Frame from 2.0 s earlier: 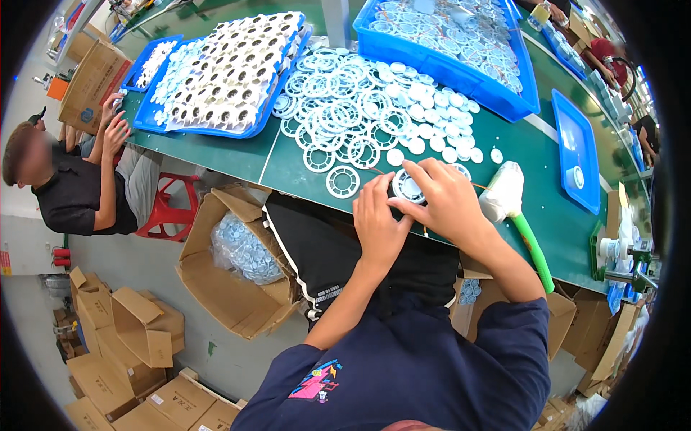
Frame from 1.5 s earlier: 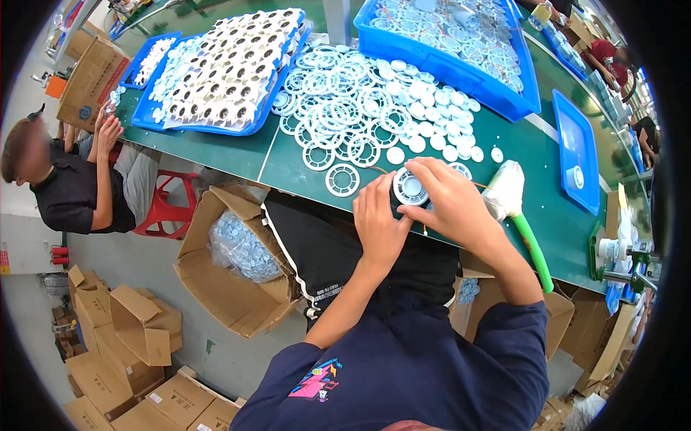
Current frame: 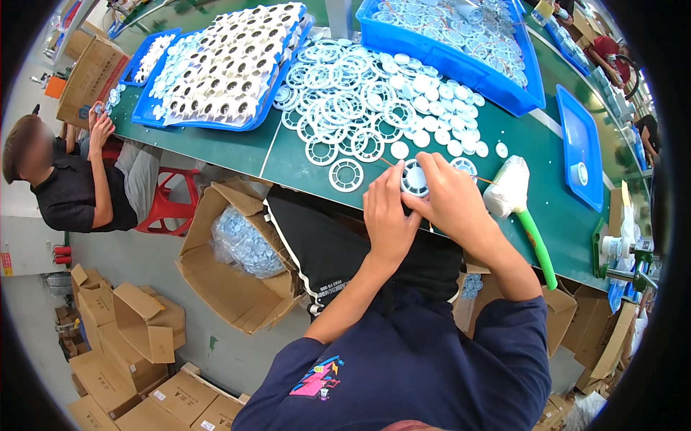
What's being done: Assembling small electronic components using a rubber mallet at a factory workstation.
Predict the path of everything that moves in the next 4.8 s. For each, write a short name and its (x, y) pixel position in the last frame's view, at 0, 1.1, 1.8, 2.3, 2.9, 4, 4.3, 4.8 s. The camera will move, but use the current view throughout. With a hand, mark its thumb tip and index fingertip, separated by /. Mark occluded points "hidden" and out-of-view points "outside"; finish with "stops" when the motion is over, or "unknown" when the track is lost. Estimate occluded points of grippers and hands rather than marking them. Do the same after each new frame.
green-handled mallet with wrapped white head: (516, 205) (519, 212) (473, 137) (477, 193) (456, 187) (506, 133) (526, 171) (529, 177)
light blue cylindrical motor housing: (416, 180) (418, 176) (420, 174) (410, 168) hidden (409, 169) (412, 171) (415, 164)
light blue spoked plastic ring: (416, 178) (419, 174) (419, 173) (410, 167) hidden (410, 169) (413, 169) (416, 164)
left hand: (419, 198)/(400, 162) (432, 198)/(404, 163) (432, 194)/(403, 156) (417, 190)/(396, 145) (414, 190)/(377, 141) (420, 189)/(384, 148) (418, 190)/(395, 158) (406, 189)/(380, 146)
right hand: (405, 197)/(421, 163) (520, 233)/(532, 213) (485, 163)/(484, 140) (485, 214)/(487, 180) (469, 208)/(462, 164) (514, 163)/(515, 145) (531, 202)/(539, 179) (405, 185)/(397, 154)

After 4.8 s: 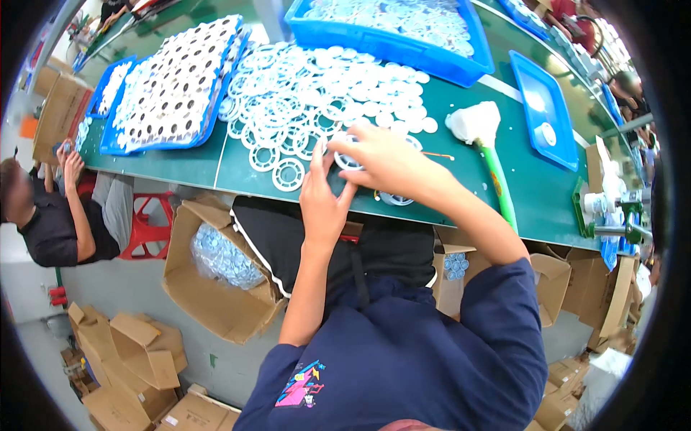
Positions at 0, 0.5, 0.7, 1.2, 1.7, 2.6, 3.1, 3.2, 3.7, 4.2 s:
light blue cylindrical motor housing: (349, 152) (533, 92) (536, 104) (535, 111) stops
light blue spoked plastic ring: (349, 151) (534, 92) (538, 104) stops
light blue cylindrical motor housing: (396, 195) (396, 195) (395, 187) (351, 179) stops
small round pale blue cap: hidden hidden hidden (422, 125) (406, 128) (360, 175) stops
light blue spoked plastic ring: hidden hidden hidden hidden hidden (310, 122) (359, 175) stops
left hand: (352, 179)/(316, 141) (401, 225)/(377, 196) (411, 204)/(382, 173) (360, 199)/(337, 164) (366, 197)/(337, 165) (371, 193)/(339, 167) (370, 196)/(340, 167) (370, 196)/(340, 167) (369, 201)/(340, 165) (365, 201)/(339, 166)
right hand: (347, 174)/(333, 146) (527, 90)/(542, 78) (535, 102)/(544, 89) (427, 137)/(424, 127) (419, 134)/(410, 122) (313, 139)/(309, 130) (385, 190)/(375, 178) (383, 195)/(373, 181) (364, 200)/(363, 168) (362, 203)/(355, 162)

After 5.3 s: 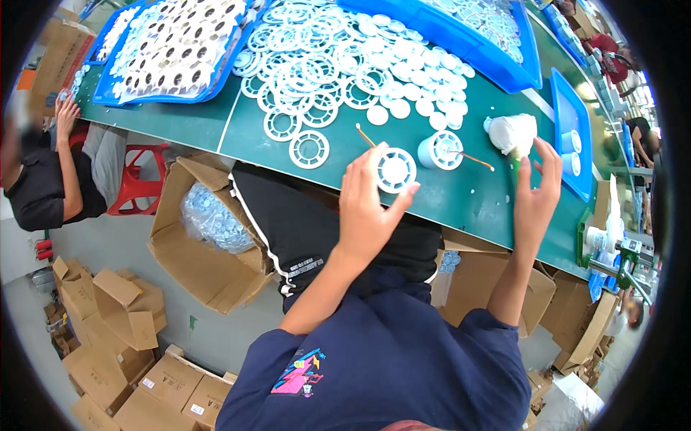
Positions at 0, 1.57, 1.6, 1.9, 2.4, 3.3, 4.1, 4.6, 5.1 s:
green-handled mallet with wrapped white head: (516, 156) (458, 242) (443, 227) (434, 197) (448, 138) (520, 163) stops
light blue cylindrical motor housing: (394, 170) (393, 169) (392, 169) (394, 170) (397, 173) (412, 187) (572, 164) stops
light blue cylindrical motor housing: (442, 150) (442, 150) (442, 150) (442, 150) (442, 150) (442, 150) (426, 169) (421, 176) (419, 177)
small round pale blue cap: (395, 169) (397, 167) (396, 167) (398, 169) (400, 171) (414, 187) (575, 165) stops
light blue spoked plastic ring: (395, 169) (397, 166) (396, 166) (398, 168) (400, 171) (414, 187) (575, 165) stops
small round pale blue cap: hidden hidden hidden hidden hidden hidden hidden (453, 120) (437, 170)
left hand: (409, 186)/(383, 146) (405, 186)/(358, 135) (406, 185)/(359, 135) (406, 184)/(359, 137) (411, 190)/(362, 136) (408, 209)/(394, 171) (437, 188)/(423, 133) (427, 196)/(427, 160) (421, 198)/(423, 150)
right hand: (526, 157)/(537, 137) (462, 243)/(461, 194) (457, 246)/(454, 194) (450, 216)/(442, 165) (463, 171)/(464, 146) (517, 176)/(532, 158) (567, 159)/(581, 152) (448, 132)/(451, 118) (438, 189)/(443, 169)

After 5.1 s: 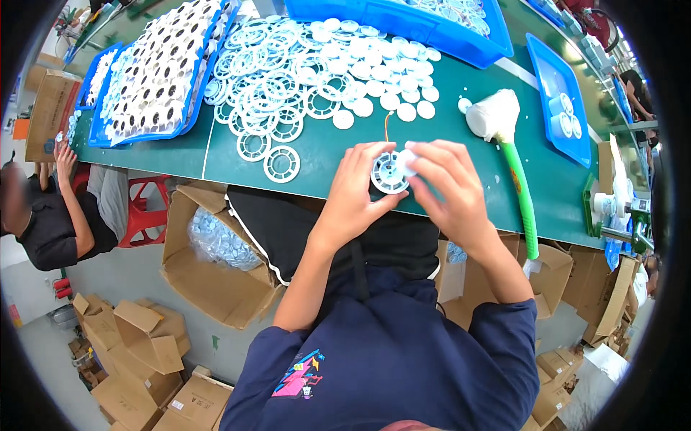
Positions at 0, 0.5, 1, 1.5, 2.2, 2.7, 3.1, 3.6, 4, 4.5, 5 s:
green-handled mallet with wrapped white head: (504, 140) (504, 140) (504, 140) (504, 140) (504, 140) (504, 140) (504, 140) (504, 140) (504, 140) (522, 144) (481, 172)
small round pale blue cap: (406, 163) (397, 168) stops
light blue spoked plastic ring: (282, 164) (282, 164) (351, 164) (434, 154) (393, 172) stops
left hand: (400, 193)/(392, 145) (406, 188)/(393, 146) (397, 198)/(393, 153) (409, 196)/(398, 149) (401, 194)/(382, 135) (399, 194)/(383, 136) (399, 194)/(384, 136) (401, 195)/(384, 136) (407, 198)/(390, 146) stops
right hand: (412, 181)/(410, 160) (309, 192)/(311, 177) (362, 202)/(363, 177) (436, 171)/(444, 151) (406, 197)/(395, 151) (408, 196)/(394, 154) (411, 196)/(393, 156) (412, 197)/(392, 157) (471, 150)/(480, 113) (514, 153)/(514, 143) (473, 188)/(477, 183)

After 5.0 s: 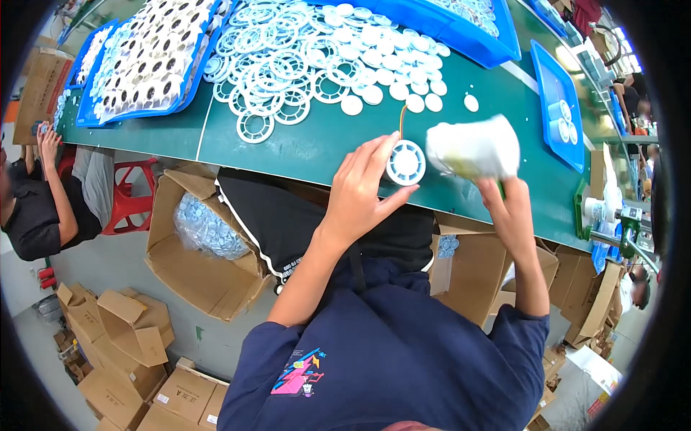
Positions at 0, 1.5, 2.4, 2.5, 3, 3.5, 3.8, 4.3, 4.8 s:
green-handled mallet with wrapped white head: (486, 167) (473, 138) (487, 147) stops
light blue cylindrical motor housing: (405, 163) (403, 160) (401, 163) (402, 166) (561, 109) stops
small round pale blue cap: (405, 162) (407, 160) (400, 162) (402, 165) (562, 108) stops
light blue spoked plastic ring: (405, 162) (407, 160) (400, 162) (402, 165) (562, 108) stops
left hand: (410, 186)/(396, 131) (411, 183)/(371, 114) (398, 187)/(384, 147) (398, 190)/(388, 144) (401, 183)/(397, 153) stops
right hand: (477, 182)/(480, 178) (470, 156)/(481, 148) (386, 194)/(395, 148) (386, 190)/(399, 145) (549, 106)/(566, 96) (515, 41)/(516, 28) (457, 15)/outside (453, 16)/(432, 3) (459, 14)/outside

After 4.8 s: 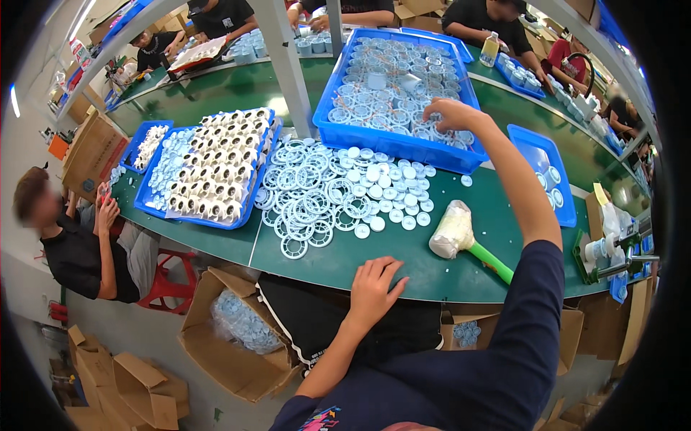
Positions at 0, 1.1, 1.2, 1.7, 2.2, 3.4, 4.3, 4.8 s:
light blue cylindrical motor housing: hidden (374, 273) (375, 264) (350, 273) (351, 273) (349, 265) stops
left hand: (404, 279)/(400, 263) (386, 284)/(358, 249) (382, 281)/(364, 246) (363, 282)/(333, 256) (361, 283)/(348, 258) (360, 298)/(330, 272) (388, 286)/(386, 279) (388, 276)/(385, 272)
right hand: (442, 130)/(424, 120) (406, 274)/(382, 271) (409, 269)/(383, 264) (405, 257)/(390, 238) (408, 208)/(401, 186) (430, 285)/(427, 279) (420, 293)/(418, 284) (420, 288)/(411, 272)

